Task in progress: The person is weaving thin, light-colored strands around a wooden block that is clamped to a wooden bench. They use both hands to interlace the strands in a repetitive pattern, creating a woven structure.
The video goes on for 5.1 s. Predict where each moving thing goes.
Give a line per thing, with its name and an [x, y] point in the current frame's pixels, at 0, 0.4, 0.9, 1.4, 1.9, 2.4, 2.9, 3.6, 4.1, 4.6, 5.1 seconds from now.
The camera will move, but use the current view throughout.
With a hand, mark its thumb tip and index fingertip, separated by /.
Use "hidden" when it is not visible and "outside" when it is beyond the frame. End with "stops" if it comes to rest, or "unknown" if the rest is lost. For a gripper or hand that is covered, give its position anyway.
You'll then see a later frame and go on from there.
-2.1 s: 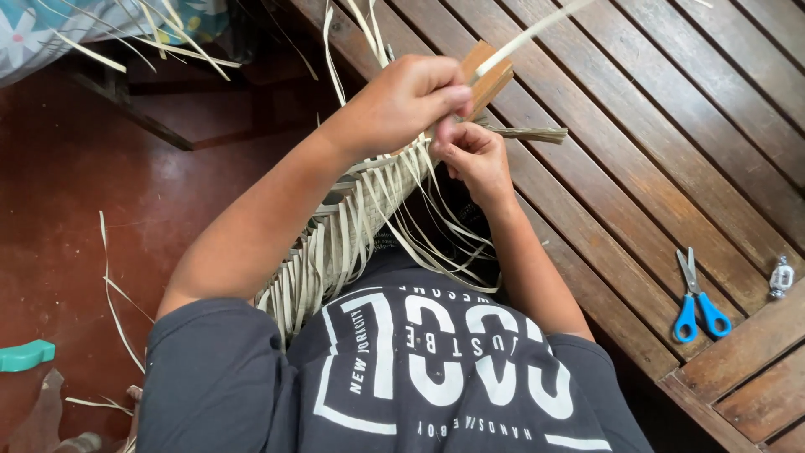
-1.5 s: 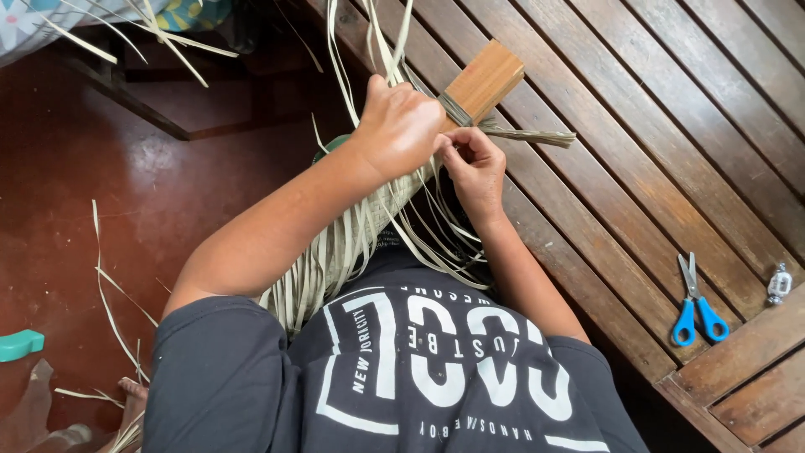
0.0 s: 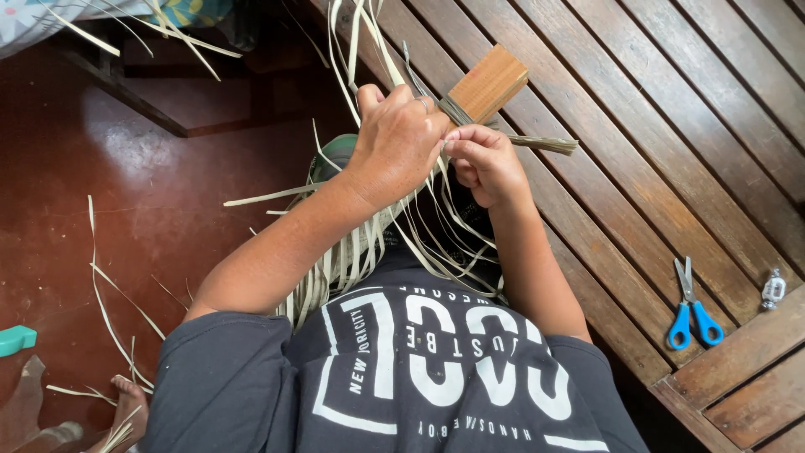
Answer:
woven band of pale palm-leaf strips: [365, 233] [366, 236] [367, 235] [367, 241] [376, 253] [370, 222] [368, 220] [368, 217] [368, 217] [365, 216] [367, 245]
left hand: [442, 129]/[428, 147] [421, 130]/[425, 146] [420, 137]/[422, 149] [436, 143]/[433, 157] [375, 166]/[379, 185] [453, 165]/[433, 163] [452, 151]/[443, 152] [449, 145]/[442, 148] [447, 134]/[437, 144] [392, 37]/[401, 46] [438, 160]/[418, 165]
right hand: [448, 145]/[451, 145] [449, 152]/[454, 147] [447, 148]/[453, 150] [450, 148]/[451, 149] [451, 149]/[454, 150] [452, 146]/[457, 140] [454, 145]/[457, 142] [457, 142]/[449, 147] [455, 123]/[452, 121] [447, 141]/[450, 146] [449, 140]/[451, 135]

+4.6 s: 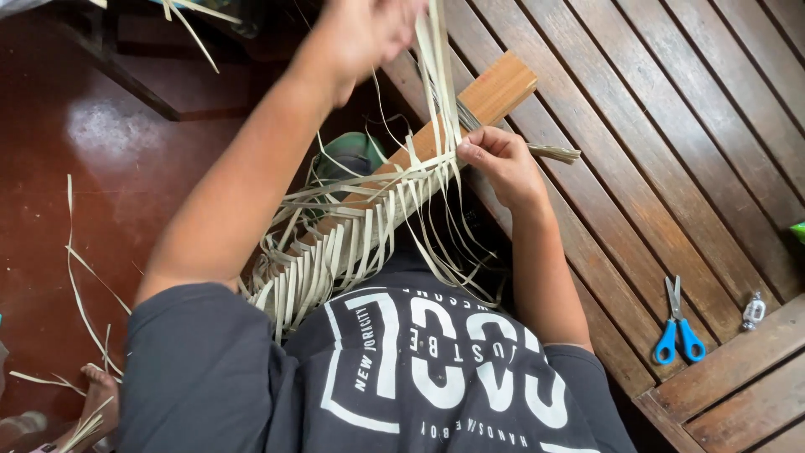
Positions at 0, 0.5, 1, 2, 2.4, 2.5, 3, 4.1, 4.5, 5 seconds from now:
woven band of pale palm-leaf strips: [374, 216] [373, 246] [374, 238] [376, 242] [353, 274] [356, 273] [376, 237] [379, 232] [371, 258] [377, 222]
left hand: [418, 42]/[425, 51] [453, 167]/[431, 170] [443, 166]/[436, 172] [449, 171]/[443, 172] [451, 166]/[445, 175] [451, 165]/[445, 175] [456, 164]/[452, 167] [458, 158]/[449, 167] [463, 157]/[454, 161] [464, 158]/[453, 157]
right hand: [460, 149]/[462, 153] [461, 148]/[462, 143] [451, 157]/[461, 148] [465, 188]/[470, 181] [466, 164]/[467, 165] [482, 159]/[483, 158] [458, 148]/[465, 141] [490, 181]/[502, 173] [484, 156]/[485, 152] [467, 144]/[480, 134]

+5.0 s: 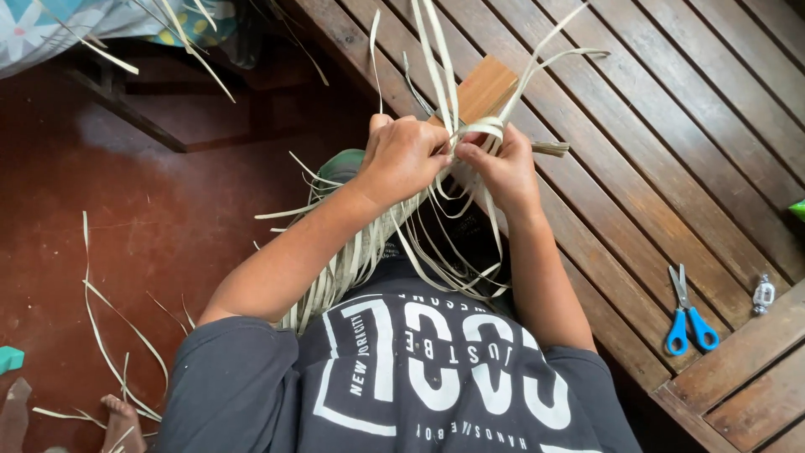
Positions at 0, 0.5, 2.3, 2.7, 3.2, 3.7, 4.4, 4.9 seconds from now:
woven band of pale palm-leaf strips: [371, 233] [372, 231] [372, 225] [370, 240] [366, 276] [376, 245] [364, 253] [374, 232]
right hand: [451, 150]/[463, 139] [457, 175]/[463, 169] [476, 165]/[473, 176] [462, 159]/[462, 155] [458, 154]/[459, 158] [460, 146]/[458, 147] [461, 153]/[460, 153] [461, 158]/[459, 162]

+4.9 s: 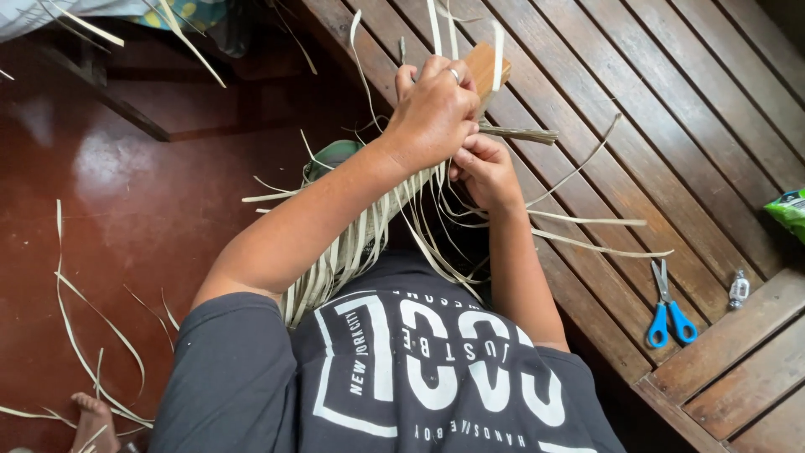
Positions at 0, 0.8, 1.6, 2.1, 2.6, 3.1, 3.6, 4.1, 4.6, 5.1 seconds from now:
left hand: [473, 126]/[466, 125] [500, 84]/[482, 94] [447, 135]/[453, 129] [452, 141]/[441, 128] [454, 148]/[441, 134] [438, 120]/[432, 129] [442, 150]/[435, 140] [364, 68]/[378, 73] [430, 123]/[424, 110] [450, 140]/[423, 144]
right hand: [456, 152]/[453, 155] [447, 151]/[450, 151] [447, 143]/[447, 143] [446, 144]/[453, 140] [448, 140]/[453, 145] [446, 136]/[450, 142] [451, 136]/[455, 140] [451, 140]/[452, 144] [451, 135]/[454, 134] [450, 136]/[451, 134]

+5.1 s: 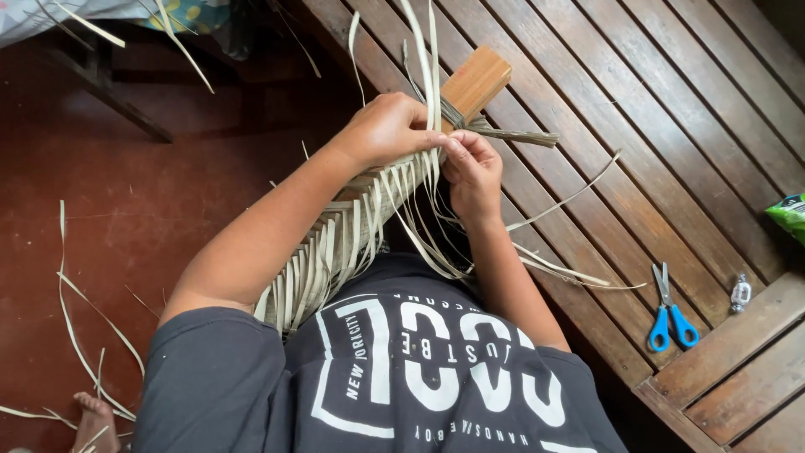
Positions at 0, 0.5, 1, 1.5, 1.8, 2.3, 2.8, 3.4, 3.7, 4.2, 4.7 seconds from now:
left hand: [448, 143]/[422, 147] [441, 140]/[429, 143] [445, 137]/[426, 139] [444, 138]/[430, 139] [448, 138]/[434, 137] [443, 131]/[426, 135] [455, 13]/[451, 32] [434, 139]/[416, 143] [424, 144]/[415, 150] [426, 143]/[422, 148] [428, 145]/[422, 153]
right hand: [449, 139]/[450, 137] [452, 138]/[449, 135] [452, 135]/[452, 137] [441, 156]/[457, 148] [451, 152]/[445, 150] [450, 114]/[448, 112] [437, 141]/[434, 137] [433, 136]/[435, 127] [433, 126]/[435, 126] [432, 128]/[444, 120] [430, 172]/[436, 160]

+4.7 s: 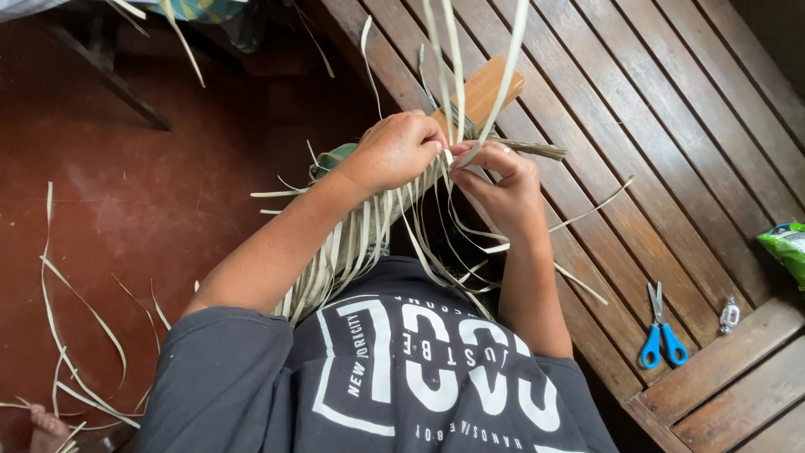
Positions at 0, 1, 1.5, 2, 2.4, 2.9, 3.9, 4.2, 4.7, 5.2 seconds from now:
woven band of pale palm-leaf strips: [367, 219] [368, 235] [370, 230] [370, 223] [372, 227] [371, 225] [367, 220] [370, 218] [372, 224] [374, 226]
left hand: [442, 149]/[435, 157] [453, 156]/[444, 160] [455, 154]/[458, 151] [456, 147]/[454, 156] [453, 138]/[452, 142] [461, 135]/[458, 138] [408, 158]/[401, 149] [376, 156]/[380, 162] [390, 170]/[380, 172] [385, 175]/[372, 181]
right hand: [443, 176]/[450, 165] [467, 137]/[465, 138] [455, 140]/[467, 134] [451, 189]/[454, 171] [467, 207]/[459, 189] [480, 185]/[470, 170] [459, 149]/[456, 145] stops

